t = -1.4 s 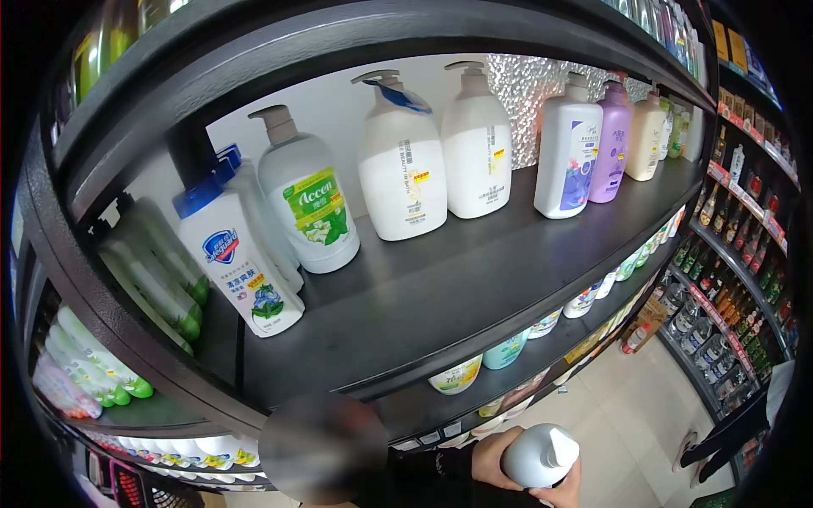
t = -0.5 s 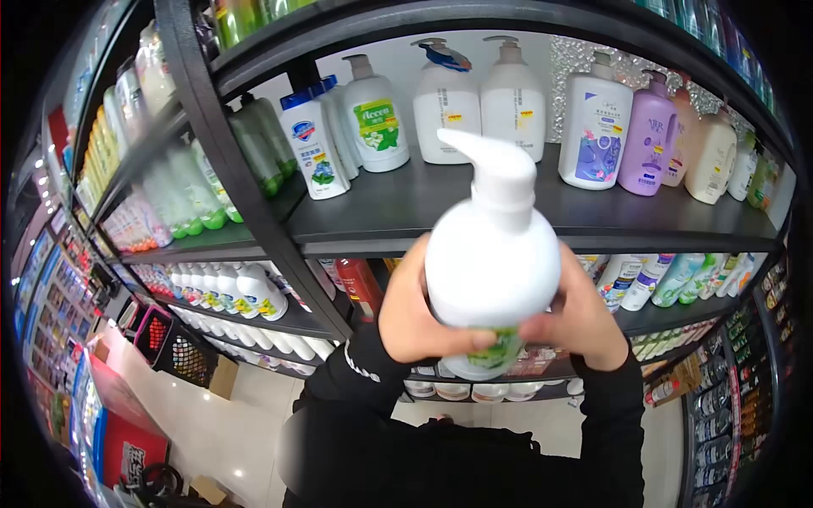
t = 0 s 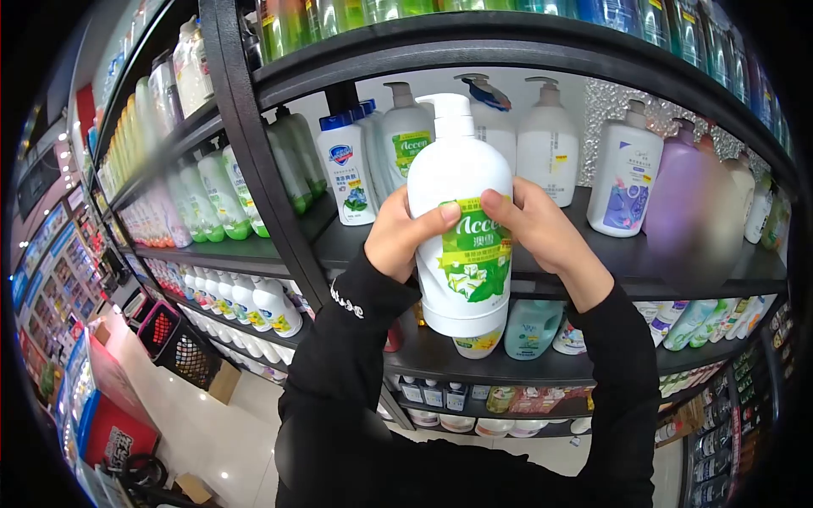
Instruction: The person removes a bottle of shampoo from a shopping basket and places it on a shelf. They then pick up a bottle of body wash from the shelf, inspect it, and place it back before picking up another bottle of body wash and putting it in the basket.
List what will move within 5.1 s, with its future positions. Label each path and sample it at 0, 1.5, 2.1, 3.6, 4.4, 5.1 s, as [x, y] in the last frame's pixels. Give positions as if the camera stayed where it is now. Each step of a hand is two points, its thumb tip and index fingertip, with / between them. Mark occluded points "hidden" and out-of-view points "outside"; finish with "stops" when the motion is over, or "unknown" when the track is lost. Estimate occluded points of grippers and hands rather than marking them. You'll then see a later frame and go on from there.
white pump bottle with green Accen label: [461, 229] [434, 178] [424, 172] [445, 163] hidden hidden
left hand: [457, 211]/[461, 185] [409, 235]/[376, 179] [408, 223]/[369, 174] [390, 494]/[386, 482] [231, 457]/[229, 455] [208, 405]/[208, 403]
right hand: [482, 195]/[469, 198] [426, 218]/[437, 188] [413, 207]/[434, 181] [415, 492]/[414, 479] [260, 447]/[259, 440] [226, 383]/[225, 380]

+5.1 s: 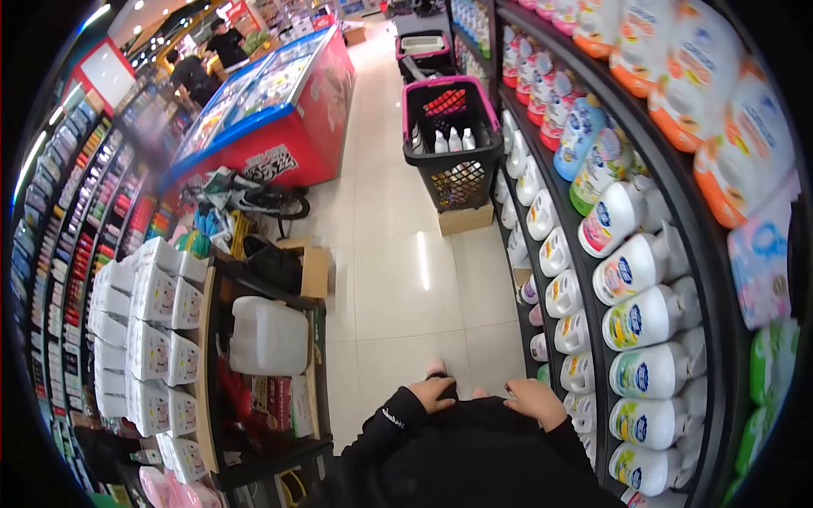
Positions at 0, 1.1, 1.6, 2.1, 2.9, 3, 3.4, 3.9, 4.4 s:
white pump body wash bottle with grey lettering: [441, 145] [441, 145] [441, 145] [441, 145] [442, 158] [442, 158] [441, 168] [439, 169] [436, 148]
left hand: [453, 401]/[453, 380] [379, 185]/[380, 181] [398, 125]/[400, 123] [425, 101]/[427, 102] [442, 147]/[440, 152] [442, 155]/[439, 162] [449, 168]/[445, 176] [449, 171]/[449, 176] [442, 146]/[442, 153]
right hand: [507, 404]/[509, 388] [400, 192]/[404, 186] [418, 141]/[421, 136] [418, 125]/[423, 121] [430, 145]/[445, 149] [431, 148]/[446, 150] [434, 151]/[447, 149] [435, 152]/[447, 148] [429, 139]/[443, 132]

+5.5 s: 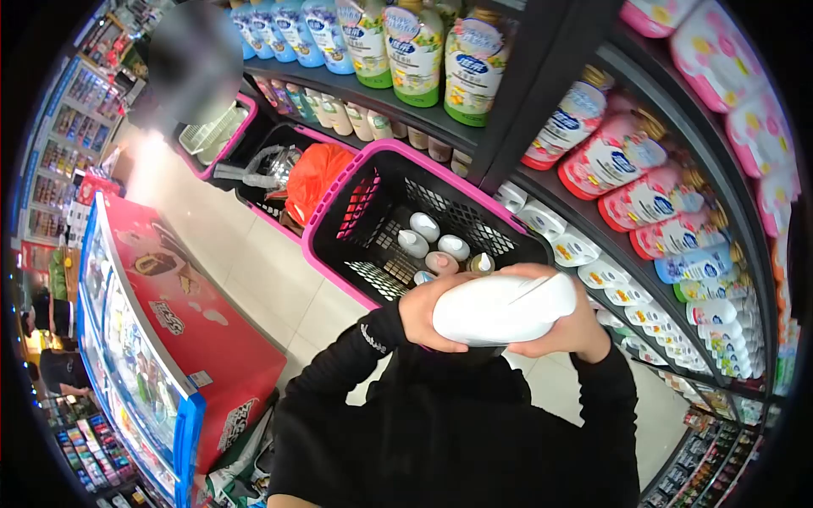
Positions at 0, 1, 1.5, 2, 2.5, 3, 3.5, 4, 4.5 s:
white pump body wash bottle with grey lettering: [495, 311] [559, 453] outside outside outside [694, 505] [712, 484] [714, 484] [721, 473]
right hand: [512, 345]/[508, 274] [544, 494]/[609, 407] outside outside outside outside [700, 497]/[711, 488] unknown

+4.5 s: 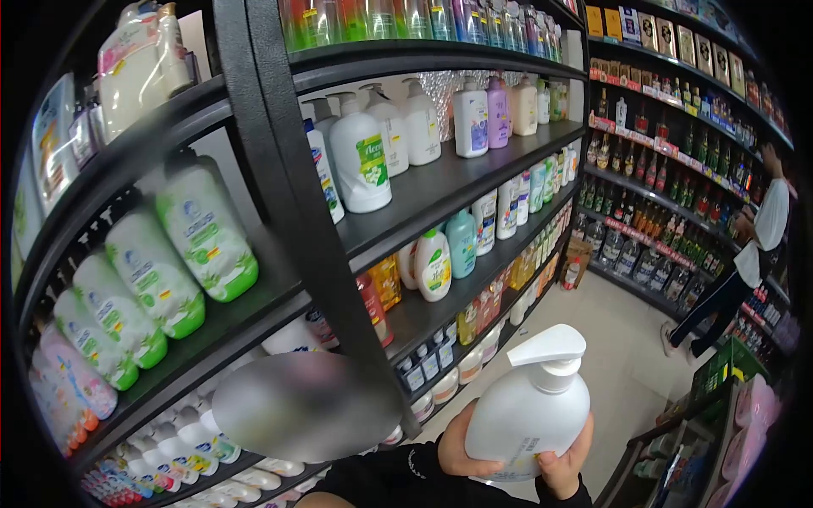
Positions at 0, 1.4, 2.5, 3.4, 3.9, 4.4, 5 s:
white pump body wash bottle with grey lettering: [526, 417] [497, 167] [466, 135] [449, 137] [447, 133] [416, 134] [413, 135]
left hand: [498, 465]/[508, 402] [503, 234]/[463, 211] [472, 145]/[448, 142] [463, 152]/[435, 140] [462, 186]/[448, 151] [445, 181]/[413, 157] [441, 182]/[408, 158]
right hand: [545, 455]/[568, 395] [508, 212]/[487, 192] [476, 124]/[455, 126] [461, 138]/[444, 130] [462, 163]/[449, 146] [431, 165]/[418, 144] [426, 163]/[415, 146]

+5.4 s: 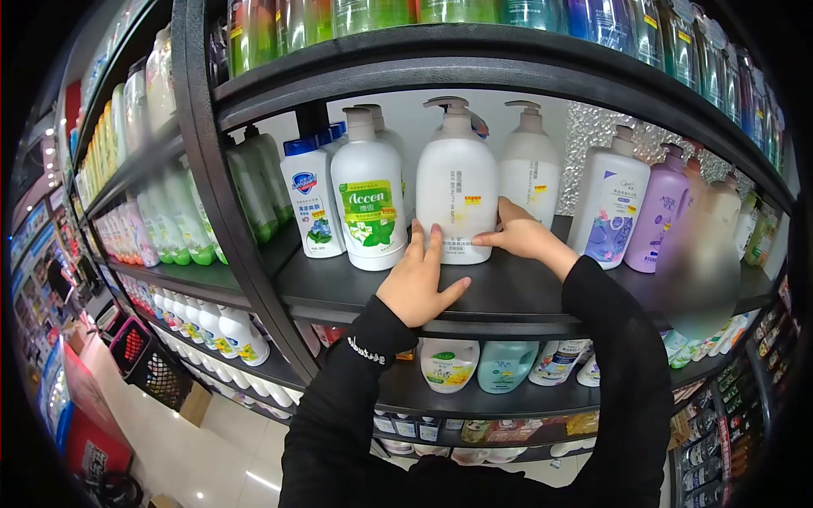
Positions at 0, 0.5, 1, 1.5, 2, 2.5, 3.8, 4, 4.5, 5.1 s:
white pump body wash bottle with grey lettering: [456, 193] [454, 193] [284, 232] hidden hidden hidden hidden hidden hidden hidden
left hand: [464, 281]/[432, 226] [466, 282]/[430, 225] [276, 452]/[285, 410] [154, 483]/[149, 454] [170, 440]/[170, 433] [168, 455]/[172, 459] [120, 413]/[123, 416] [116, 395]/[118, 397] [119, 362]/[122, 362] [139, 363]/[142, 367]
right hand: [476, 241]/[490, 209] [487, 248]/[494, 218] [287, 406]/[263, 366] [154, 449]/[142, 441] [193, 423]/[193, 414] [165, 422]/[167, 416] [112, 389]/[113, 385] [113, 378]/[114, 375] [119, 362]/[121, 359] [128, 361]/[131, 359]

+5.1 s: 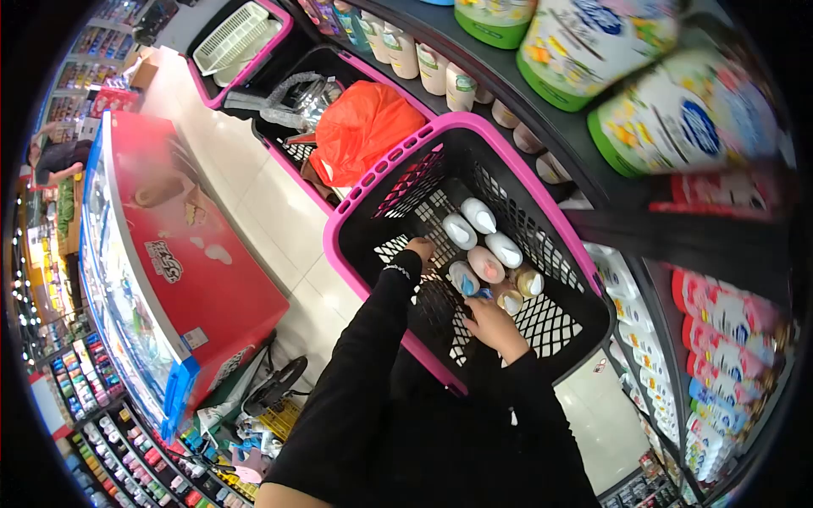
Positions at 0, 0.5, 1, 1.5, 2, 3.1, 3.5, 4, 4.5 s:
white pump body wash bottle with grey lettering: [459, 231] [454, 224] [462, 237] [449, 242] [462, 264] outside outside outside outside
left hand: [434, 243]/[435, 245] [453, 220]/[446, 225] [467, 225]/[467, 234] [450, 234]/[445, 231] [460, 247]/[450, 235] outside outside outside outside
right hand: [465, 322]/[469, 304] [462, 254]/[471, 229] [457, 256]/[463, 232] [453, 270]/[456, 244] [467, 290]/[476, 255] outside unknown

